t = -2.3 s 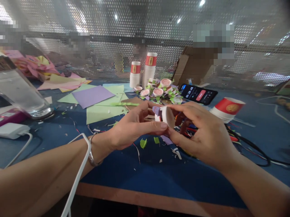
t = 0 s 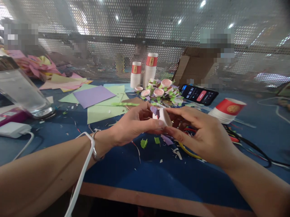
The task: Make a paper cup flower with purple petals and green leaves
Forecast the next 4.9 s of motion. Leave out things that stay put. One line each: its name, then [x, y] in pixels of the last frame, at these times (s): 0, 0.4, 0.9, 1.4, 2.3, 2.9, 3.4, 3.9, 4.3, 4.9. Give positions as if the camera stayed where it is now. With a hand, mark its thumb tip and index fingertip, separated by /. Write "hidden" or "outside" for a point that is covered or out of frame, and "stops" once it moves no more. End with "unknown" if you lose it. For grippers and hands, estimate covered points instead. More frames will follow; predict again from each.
white paper cup base with purple petals: [162, 117] [162, 117] [162, 116] [158, 114] [158, 118] [160, 115] [163, 120] [166, 120] [158, 120] [154, 116]
left hand: [167, 124]/[160, 116] [168, 126]/[163, 117] [166, 120]/[163, 115] [156, 111]/[162, 114] [165, 123]/[166, 124] [166, 124]/[171, 115] [167, 131]/[169, 113] [171, 134]/[171, 107] [165, 123]/[166, 116] [161, 114]/[159, 112]
right hand: [166, 129]/[163, 111] [163, 128]/[163, 111] [162, 128]/[162, 110] [169, 122]/[164, 120] [167, 127]/[165, 130] [166, 129]/[167, 132] [167, 127]/[171, 135] [167, 128]/[171, 136] [174, 116]/[172, 120] [164, 123]/[167, 132]

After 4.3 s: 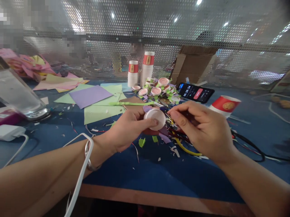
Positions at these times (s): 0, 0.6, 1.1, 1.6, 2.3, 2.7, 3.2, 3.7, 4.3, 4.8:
white paper cup base with purple petals: [155, 119] [151, 114] [153, 112] [152, 110] [154, 112] [155, 116] [157, 121] [156, 121] [152, 115] [151, 112]
left hand: [162, 121]/[163, 115] [158, 113]/[156, 111] [163, 113]/[158, 107] [162, 109]/[157, 107] [162, 114]/[154, 117] [163, 121]/[160, 124] [167, 119]/[162, 119] [164, 118]/[162, 120] [158, 110]/[156, 112] [158, 105]/[155, 108]
right hand: [170, 115]/[169, 118] [161, 122]/[164, 131] [164, 120]/[164, 128] [163, 120]/[163, 127] [163, 120]/[162, 123] [165, 119]/[162, 116] [164, 116]/[164, 117] [161, 115]/[162, 117] [156, 124]/[163, 133] [159, 123]/[165, 132]

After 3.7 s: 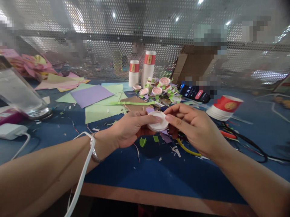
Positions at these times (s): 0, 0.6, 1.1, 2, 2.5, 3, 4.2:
white paper cup base with purple petals: [158, 121] [153, 115] [153, 111] [156, 115] [161, 129] [161, 128] [159, 126]
left hand: [165, 118]/[163, 120] [159, 110]/[157, 112] [159, 105]/[157, 107] [167, 118]/[162, 117] [169, 132]/[163, 134] [170, 129]/[165, 133] [170, 124]/[163, 126]
right hand: [163, 115]/[164, 117] [158, 124]/[165, 132] [161, 123]/[166, 131] [167, 118]/[165, 120] [169, 118]/[169, 123] [166, 119]/[168, 124] [166, 116]/[167, 122]

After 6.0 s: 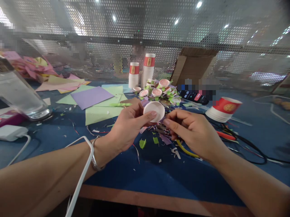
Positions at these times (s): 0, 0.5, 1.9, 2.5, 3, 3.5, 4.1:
white paper cup base with purple petals: [154, 112] [160, 131] [148, 111] [146, 111] [145, 109] [147, 111] [144, 108]
left hand: [161, 111]/[155, 109] [172, 126]/[165, 130] [151, 109]/[148, 105] [149, 108]/[148, 108] [147, 113]/[146, 102] [146, 111]/[146, 103] [145, 109]/[143, 103]
right hand: [163, 120]/[165, 127] [165, 115]/[165, 121] [162, 125]/[163, 128] [163, 127]/[161, 129] [159, 138]/[152, 139] [159, 137]/[157, 140] [166, 123]/[165, 127]

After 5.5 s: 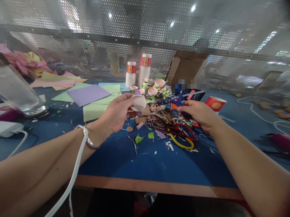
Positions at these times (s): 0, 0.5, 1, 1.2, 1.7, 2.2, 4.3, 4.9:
white paper cup base with purple petals: [138, 103] [141, 105] [143, 107] [150, 110] [146, 112] [141, 108] hidden hidden
blue hot glue gun: [179, 103] [195, 91] [189, 93] [185, 95] [187, 94] [187, 95] [183, 104] [182, 104]
right hand: [176, 108]/[179, 110] [188, 96]/[196, 102] [179, 102]/[189, 108] [175, 104]/[185, 110] [176, 104]/[184, 109] [176, 104]/[175, 108] [170, 115]/[181, 127] [170, 115]/[181, 127]

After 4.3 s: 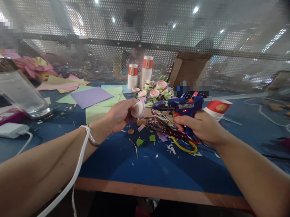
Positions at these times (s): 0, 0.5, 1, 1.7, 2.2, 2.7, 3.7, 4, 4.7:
right hand: [172, 117]/[183, 130] [172, 118]/[184, 130] [173, 117]/[183, 126] [172, 118]/[168, 120] [171, 117]/[167, 120] [171, 117]/[172, 124] [177, 109]/[183, 114] [177, 109]/[183, 115] [181, 109]/[192, 117]

